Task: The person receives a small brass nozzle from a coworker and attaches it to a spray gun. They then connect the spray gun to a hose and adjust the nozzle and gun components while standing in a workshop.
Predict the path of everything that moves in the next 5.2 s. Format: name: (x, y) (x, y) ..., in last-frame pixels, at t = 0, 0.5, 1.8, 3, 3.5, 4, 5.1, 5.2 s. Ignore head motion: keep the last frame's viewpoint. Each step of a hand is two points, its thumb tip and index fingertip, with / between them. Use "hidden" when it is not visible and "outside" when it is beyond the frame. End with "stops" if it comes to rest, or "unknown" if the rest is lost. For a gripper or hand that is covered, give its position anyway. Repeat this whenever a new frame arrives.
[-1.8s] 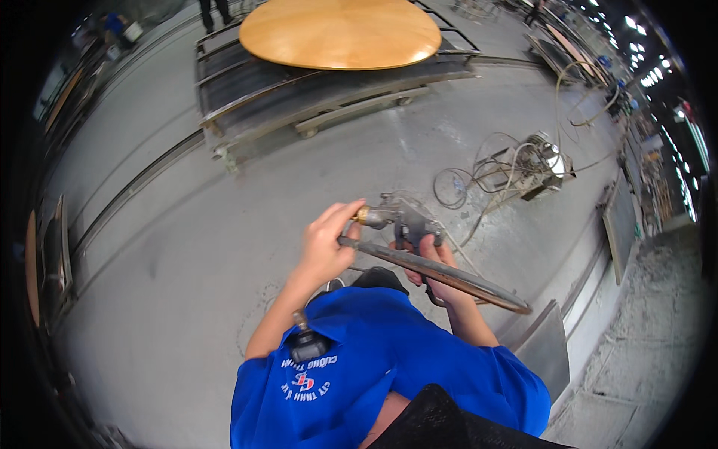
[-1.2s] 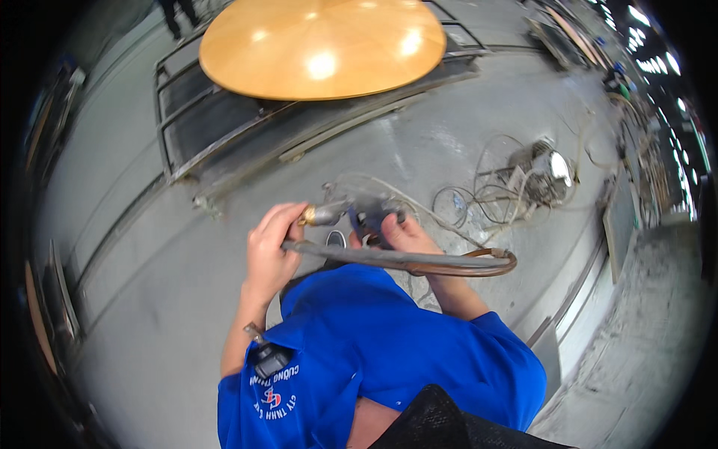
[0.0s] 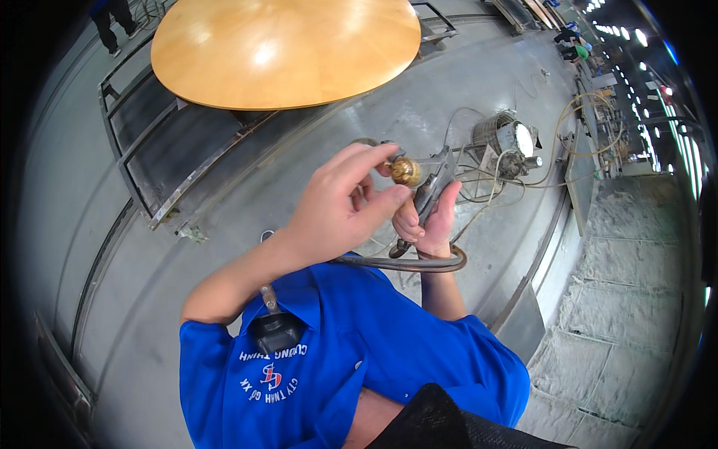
grey metal spray gun: (432, 189) (440, 181) (386, 187) (382, 213) (386, 205) (345, 237) (415, 414) (421, 434)
small brass nozzle: (403, 171) (419, 179) (339, 141) hidden hidden (295, 255) (392, 414) (401, 434)
long spray gun hose: (415, 265) (426, 264) (453, 317) (461, 310) (390, 283) (442, 294) (344, 429) (357, 445)
left hand: (395, 197)/(393, 157) (420, 203)/(430, 157) (322, 113)/(347, 147) (326, 185)/(315, 186) (332, 162)/(338, 170) (252, 256)/(263, 242) (387, 418)/(391, 407) (397, 435)/(402, 426)
right hand: (468, 182)/(414, 222) (476, 182)/(411, 211) (385, 222)/(384, 169) (407, 234)/(355, 223) (387, 217)/(366, 218) (353, 240)/(333, 249) (429, 427)/(403, 404) (428, 446)/(408, 423)

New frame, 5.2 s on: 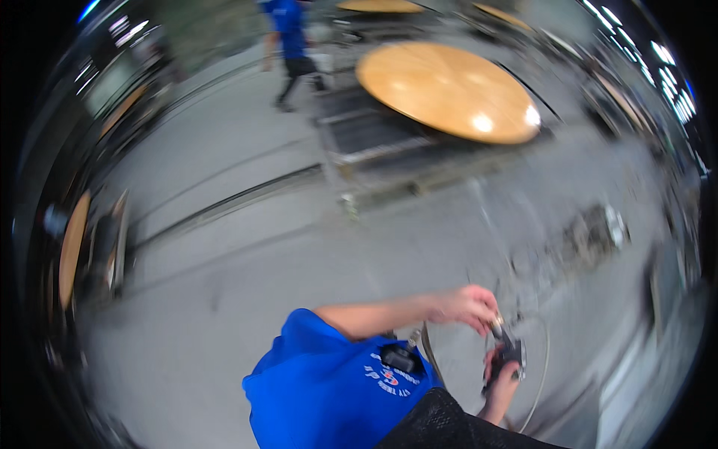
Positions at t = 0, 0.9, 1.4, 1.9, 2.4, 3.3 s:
grey metal spray gun: (508, 352) outside outside outside outside outside
small brass nozzle: (495, 323) hidden hidden hidden outside hidden
long spray gun hose: (432, 359) outside outside outside outside outside
left hand: (493, 314)/(497, 315) outside outside outside outside outside
right hand: (516, 361)/(495, 346) outside outside outside outside outside

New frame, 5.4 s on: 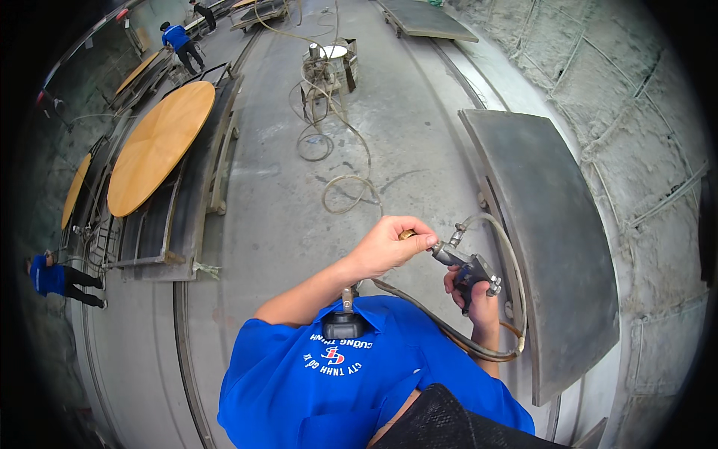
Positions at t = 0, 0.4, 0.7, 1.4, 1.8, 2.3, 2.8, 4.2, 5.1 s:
grey metal spray gun: (469, 271) (470, 265) (471, 267) (545, 350) (557, 357) (525, 308) (537, 268) (385, 258) (264, 192)
small brass nozzle: (407, 236) (407, 230) (408, 232) (394, 230) (386, 229) (431, 267) (467, 297) (343, 254) (250, 211)
long spray gun hose: (462, 340) (463, 336) (466, 339) (462, 342) (466, 349) (478, 360) (471, 365) (420, 318) (314, 186)
left hand: (433, 239)/(437, 242) (433, 232)/(437, 235) (432, 233)/(438, 234) (421, 233)/(430, 228) (386, 216)/(401, 212) (433, 267)/(441, 265) (483, 314)/(484, 305) (349, 262)/(356, 243) (244, 197)/(258, 216)
right hand: (487, 286)/(450, 268) (488, 282)/(451, 263) (487, 284)/(453, 264) (548, 355)/(524, 356) (538, 366)/(535, 365) (564, 327)/(500, 305) (570, 286)/(522, 257) (395, 260)/(379, 267) (265, 193)/(266, 198)

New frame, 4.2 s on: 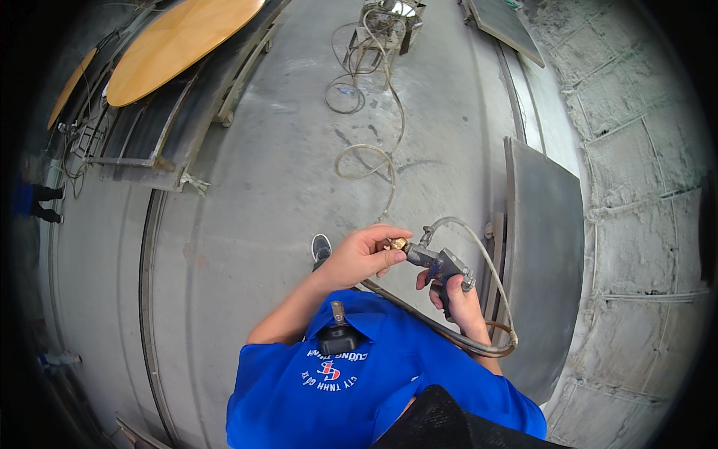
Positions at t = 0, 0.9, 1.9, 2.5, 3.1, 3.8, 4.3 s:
grey metal spray gun: (442, 265) (326, 134) (318, 24) (302, 20) (308, 19) (316, 29) (321, 40)
small brass nozzle: (397, 244) (292, 149) hidden hidden (288, 21) (298, 31) hidden
long spray gun hose: (460, 339) (409, 158) (314, 26) (282, 22) (295, 29) (308, 48) (309, 67)
left hand: (403, 256)/(413, 236) (291, 129)/(301, 159) (296, 27)/(303, 36) (286, 19)/(298, 23) (286, 19)/(302, 23) (300, 24)/(308, 33) (302, 29)/(307, 41)
right hand: (463, 276)/(423, 267) (332, 137)/(323, 142) (319, 10)/(307, 43) (302, 6)/(294, 37) (308, 7)/(299, 35) (320, 18)/(305, 46) (329, 25)/(318, 53)

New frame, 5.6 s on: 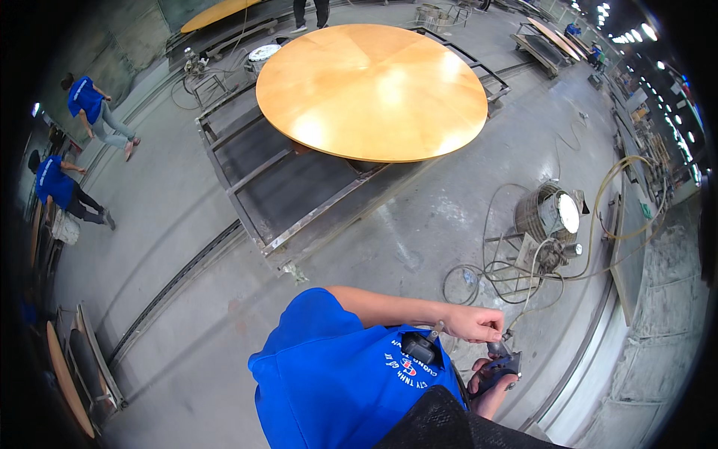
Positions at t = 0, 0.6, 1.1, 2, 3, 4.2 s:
grey metal spray gun: (500, 364) (501, 368) (512, 362) (508, 365) (499, 379) (489, 392)
small brass nozzle: hidden hidden (506, 335) (511, 336) (503, 350) (492, 361)
long spray gun hose: (460, 387) (455, 390) (473, 407) (460, 417) (455, 429) (438, 429)
left hand: (497, 340)/(497, 339) (496, 344)/(497, 341) (504, 336)/(506, 326) (518, 329)/(497, 347) (509, 339)/(493, 359) (514, 321)/(506, 344)
right hand: (520, 375)/(491, 356) (522, 377)/(491, 360) (529, 382)/(494, 357) (504, 372)/(498, 359) (495, 385)/(490, 370) (498, 409)/(473, 385)

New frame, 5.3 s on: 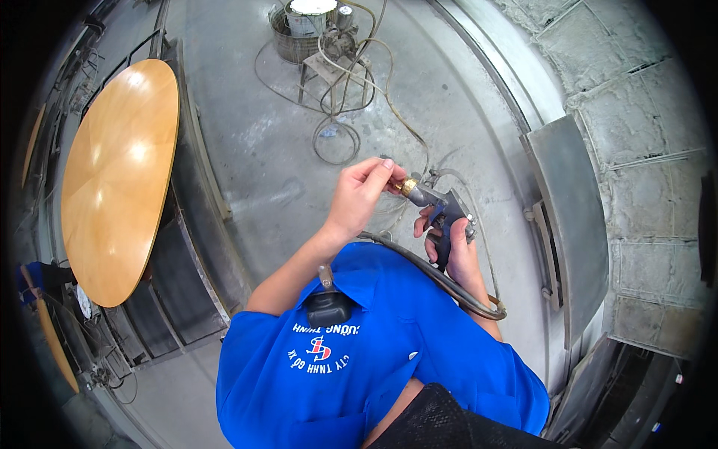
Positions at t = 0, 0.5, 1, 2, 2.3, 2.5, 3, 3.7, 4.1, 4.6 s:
grey metal spray gun: (443, 210) (430, 206) (406, 181) (271, 70) (264, 91) (287, 112) (307, 147) (309, 168) (310, 177) (317, 184)
small brass nozzle: (407, 186) (390, 188) (371, 168) (270, 86) (249, 71) (265, 93) (280, 134) (283, 155) (284, 169) (291, 178)
long spray gun hose: (454, 291) (452, 282) (445, 257) (377, 113) (344, 137) (354, 143) (371, 160) (369, 181) (367, 184) (373, 186)
left hand: (387, 162)/(403, 174) (372, 163)/(387, 171) (360, 157)/(371, 163) (252, 55)/(264, 58) (245, 75)/(257, 77) (265, 98)/(274, 102) (285, 138)/(291, 142) (288, 160)/(295, 162) (289, 172)/(296, 174) (295, 182)/(302, 182)
right hand: (468, 217)/(424, 218) (450, 209)/(411, 213) (402, 190)/(394, 189) (392, 139)/(389, 140) (400, 98)/(395, 101) (369, 80)/(368, 79) (357, 76)/(355, 82) (372, 87)/(375, 91) (362, 101)/(366, 98) (339, 105)/(343, 107)

